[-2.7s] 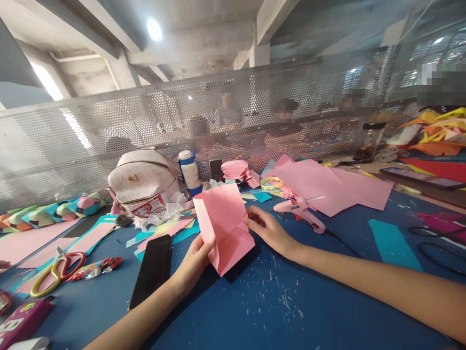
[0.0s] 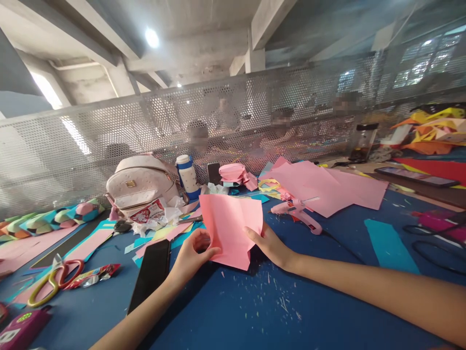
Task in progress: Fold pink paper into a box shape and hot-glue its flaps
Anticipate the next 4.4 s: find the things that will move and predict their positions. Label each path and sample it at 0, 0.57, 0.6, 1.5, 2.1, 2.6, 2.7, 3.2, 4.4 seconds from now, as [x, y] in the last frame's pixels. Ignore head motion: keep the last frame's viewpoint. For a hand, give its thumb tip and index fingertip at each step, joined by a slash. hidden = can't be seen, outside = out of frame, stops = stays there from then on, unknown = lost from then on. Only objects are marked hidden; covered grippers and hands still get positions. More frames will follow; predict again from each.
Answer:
pink folded paper box: [231, 230] [238, 237] [238, 238] [236, 240] [236, 233] [234, 227] [234, 227] [229, 229] [234, 233]
left hand: [218, 245]/[214, 239] [221, 249]/[218, 233] [221, 250]/[219, 233] [220, 247]/[226, 257] [212, 237]/[222, 231] [214, 239]/[211, 238] [212, 238]/[211, 235] [206, 235]/[205, 234] [216, 241]/[212, 240]
right hand: [244, 226]/[236, 211] [247, 216]/[238, 210] [246, 216]/[237, 211] [250, 214]/[241, 211] [253, 212]/[243, 210] [256, 213]/[245, 206] [255, 214]/[245, 205] [253, 217]/[244, 207] [247, 217]/[238, 209]

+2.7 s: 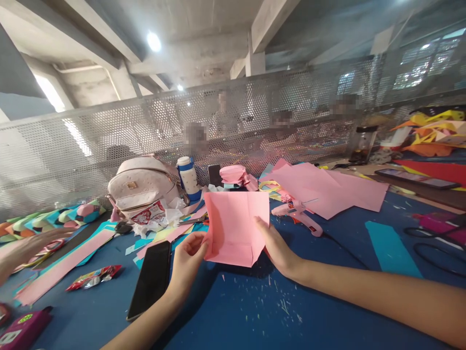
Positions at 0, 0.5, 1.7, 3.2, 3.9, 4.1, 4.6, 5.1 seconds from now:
pink folded paper box: [235, 228] [229, 230] [235, 234] [236, 254] [234, 236] [237, 236] [232, 240] [228, 240]
left hand: [213, 239]/[212, 237] [207, 237]/[206, 235] [217, 242]/[213, 241] [211, 245]/[213, 264] [211, 242]/[220, 248] [212, 244]/[220, 250] [212, 243]/[221, 249] [208, 239]/[215, 232]
right hand: [256, 216]/[245, 207] [253, 218]/[245, 208] [248, 218]/[239, 210] [203, 224]/[203, 226] [207, 201]/[205, 206] [207, 200]/[206, 204] [203, 207]/[193, 208] [213, 228]/[214, 234]

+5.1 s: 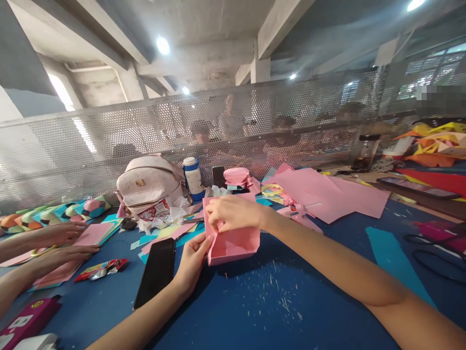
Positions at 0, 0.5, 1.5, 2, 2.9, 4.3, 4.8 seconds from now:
pink folded paper box: [233, 237] [234, 238] [233, 232] [217, 218] [225, 229] [222, 229] [217, 236]
left hand: [214, 236]/[220, 230] [220, 238]/[224, 228] [216, 238]/[209, 216] [200, 229]/[202, 218] [211, 232]/[213, 221] [209, 235]/[207, 216] [198, 228]/[206, 219]
right hand: [219, 226]/[220, 231] [218, 229]/[218, 234] [220, 228]/[219, 236] [209, 225]/[210, 229] [208, 228]/[211, 230] [211, 211]/[212, 216] [204, 220]/[208, 218]

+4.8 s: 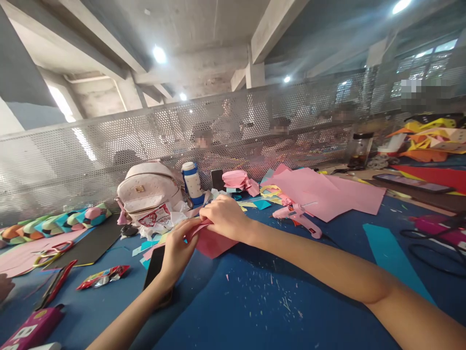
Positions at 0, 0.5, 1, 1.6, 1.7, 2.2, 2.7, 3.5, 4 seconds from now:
pink folded paper box: [216, 238] [225, 238] [230, 233] [228, 235] [225, 234] [228, 232] [231, 233] [230, 232] [231, 229]
left hand: [198, 231]/[205, 221] [202, 229]/[205, 224] [208, 230]/[216, 231] [215, 239]/[214, 226] [217, 240]/[215, 229] [224, 246]/[223, 233] [232, 256]/[233, 247] [228, 264]/[226, 272] [227, 256]/[227, 264]
right hand: [204, 223]/[207, 221] [214, 212]/[211, 207] [216, 211]/[209, 207] [223, 204]/[217, 205] [232, 224]/[224, 226] [233, 272]/[228, 258] [241, 275]/[243, 271] [242, 270]/[246, 270] [242, 264]/[240, 262]

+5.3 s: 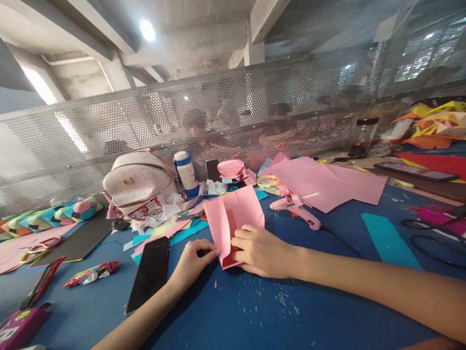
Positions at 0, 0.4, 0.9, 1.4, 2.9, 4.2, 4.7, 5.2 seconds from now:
pink folded paper box: [233, 223] [231, 223] [230, 224] [232, 226] [237, 230] [238, 233] [216, 228] [217, 234]
left hand: [220, 250]/[221, 255] [222, 255]/[220, 262] [223, 256]/[220, 264] [224, 259]/[225, 269] [216, 248]/[221, 236] [233, 277]/[231, 235] [225, 269]/[217, 229] [235, 272]/[215, 220]
right hand: [237, 265]/[240, 260] [238, 266]/[236, 259] [237, 267]/[236, 260] [239, 269]/[238, 267] [229, 252]/[240, 267] [230, 270]/[240, 278] [225, 262]/[228, 269] [210, 245]/[221, 257]

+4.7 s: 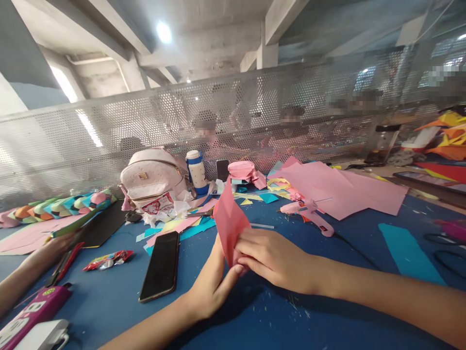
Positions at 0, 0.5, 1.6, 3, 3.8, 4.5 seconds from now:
left hand: [239, 266]/[233, 227] [249, 269]/[231, 217] [228, 244]/[230, 223] [235, 247]/[237, 258] [233, 259]/[236, 269] [232, 265]/[235, 272]
right hand: [240, 259]/[242, 266] [226, 241]/[235, 254] [239, 242]/[249, 252] [238, 255]/[247, 255] [238, 252]/[248, 258] [235, 252]/[239, 251]

